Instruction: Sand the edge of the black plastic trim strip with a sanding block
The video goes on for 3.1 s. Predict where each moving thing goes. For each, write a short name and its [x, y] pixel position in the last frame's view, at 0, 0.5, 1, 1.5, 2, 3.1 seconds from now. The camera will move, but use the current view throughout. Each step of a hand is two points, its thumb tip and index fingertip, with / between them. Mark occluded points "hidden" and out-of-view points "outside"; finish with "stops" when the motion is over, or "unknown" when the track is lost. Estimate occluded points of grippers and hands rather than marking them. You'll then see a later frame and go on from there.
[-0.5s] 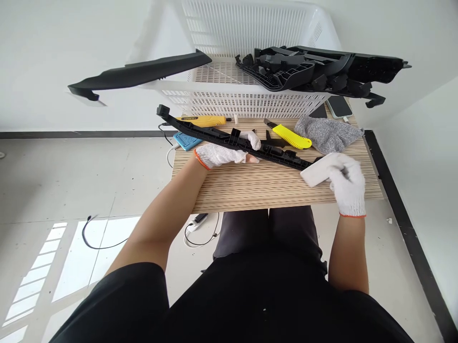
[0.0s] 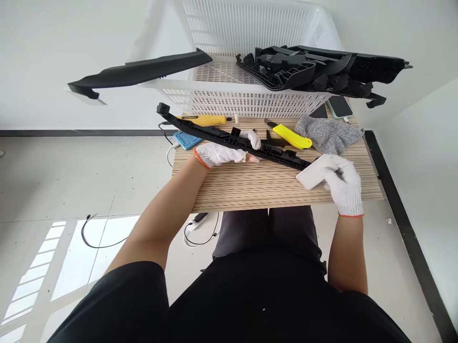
white and grey sanding block: [316, 172] [318, 171] [323, 169] [331, 163] [351, 149] [318, 168]
right hand: [331, 168]/[335, 158] [330, 168]/[332, 158] [337, 167]/[341, 158] [338, 165]/[343, 156] [340, 163]/[357, 148] [332, 165]/[333, 152]

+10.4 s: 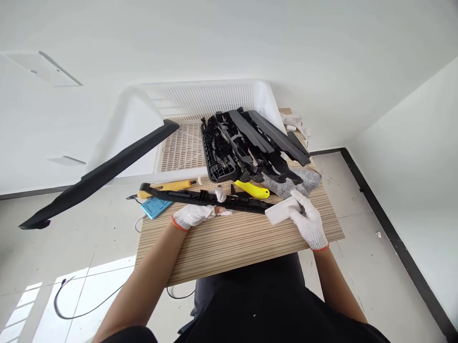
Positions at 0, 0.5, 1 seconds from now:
right hand: [290, 205]/[293, 190] [290, 206]/[298, 190] [292, 207]/[307, 189]

